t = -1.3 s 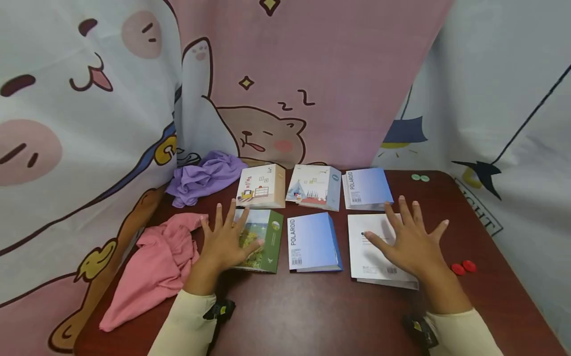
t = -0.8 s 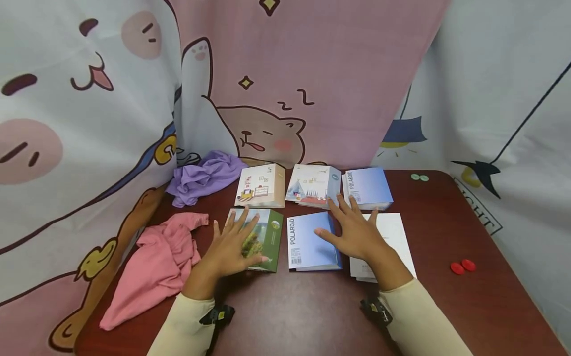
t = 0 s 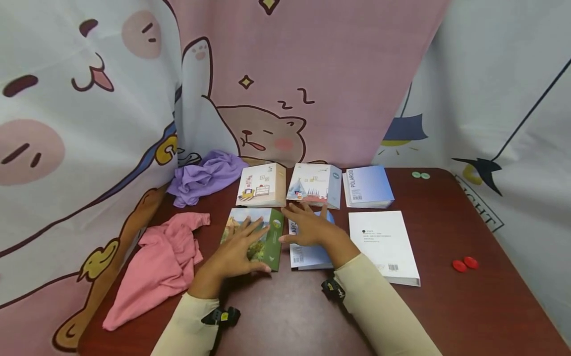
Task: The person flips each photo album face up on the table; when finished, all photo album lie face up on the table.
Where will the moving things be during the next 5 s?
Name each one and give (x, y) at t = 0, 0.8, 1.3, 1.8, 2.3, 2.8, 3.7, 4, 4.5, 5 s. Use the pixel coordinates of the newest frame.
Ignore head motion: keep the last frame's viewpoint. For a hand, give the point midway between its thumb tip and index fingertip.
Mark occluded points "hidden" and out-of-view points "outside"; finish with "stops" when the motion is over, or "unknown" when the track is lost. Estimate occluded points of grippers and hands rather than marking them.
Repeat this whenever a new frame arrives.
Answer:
green landscape photo album: (254, 238) (254, 238) (253, 239) (259, 233) (260, 228) (257, 227) (250, 235) stops
right hand: (286, 224) (283, 227) (283, 228) (283, 221) (279, 204) (259, 218) (264, 237) (265, 241) (282, 232) (321, 217)

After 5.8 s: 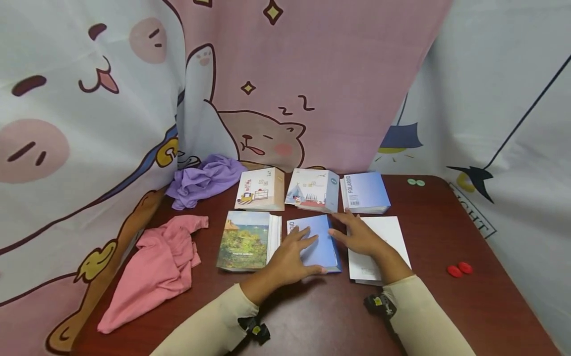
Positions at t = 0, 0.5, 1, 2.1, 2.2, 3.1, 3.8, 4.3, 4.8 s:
left hand: (329, 253) (329, 257) (329, 257) (323, 237) (320, 236) (313, 243) (313, 239) (344, 245) (380, 260)
right hand: (337, 223) (335, 224) (336, 227) (333, 226) (331, 225) (328, 237) (337, 233) (375, 224) (398, 220)

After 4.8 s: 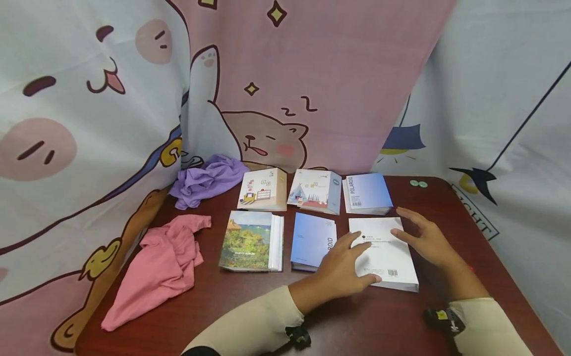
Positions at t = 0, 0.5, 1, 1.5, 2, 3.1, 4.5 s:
left hand: (382, 261) (402, 270) (399, 272) (398, 272) (403, 263) (393, 255) (383, 251)
right hand: (400, 221) (405, 226) (407, 227) (408, 229) (417, 219) (398, 227) (392, 238)

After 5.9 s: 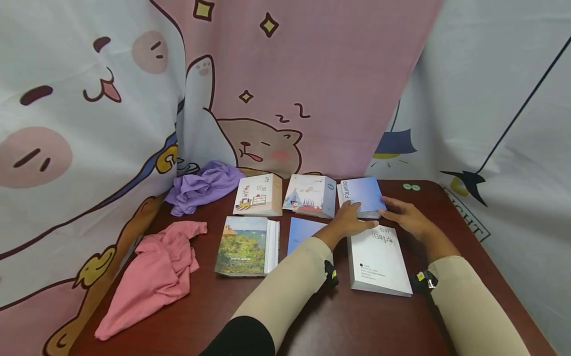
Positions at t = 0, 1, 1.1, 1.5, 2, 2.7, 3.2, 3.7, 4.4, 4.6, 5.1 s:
blue Polaroid photo album: (361, 197) (365, 186) (364, 187) (362, 193) (360, 197) (362, 200) stops
left hand: (376, 212) (378, 195) (377, 193) (367, 193) (360, 200) (362, 203) (358, 198) (331, 197) (319, 199) (317, 197) (313, 201)
right hand: (386, 205) (390, 193) (389, 193) (385, 203) (384, 209) (387, 209) (385, 204) (357, 195) (331, 195) stops

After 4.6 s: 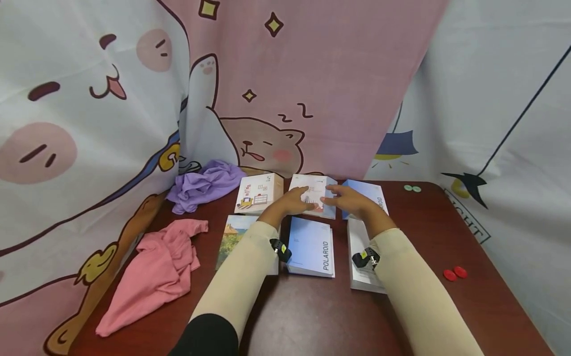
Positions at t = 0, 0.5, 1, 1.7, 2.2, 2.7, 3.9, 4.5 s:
white and blue tent illustration album: (312, 196) (312, 196) (312, 193) (318, 180) (320, 181) (315, 184) (307, 196) (309, 195)
left hand: (319, 197) (315, 200) (314, 203) (331, 189) (331, 187) (320, 183) (297, 188) (275, 196)
right hand: (329, 193) (330, 198) (332, 198) (341, 177) (331, 179) (326, 190) (323, 198) (286, 201)

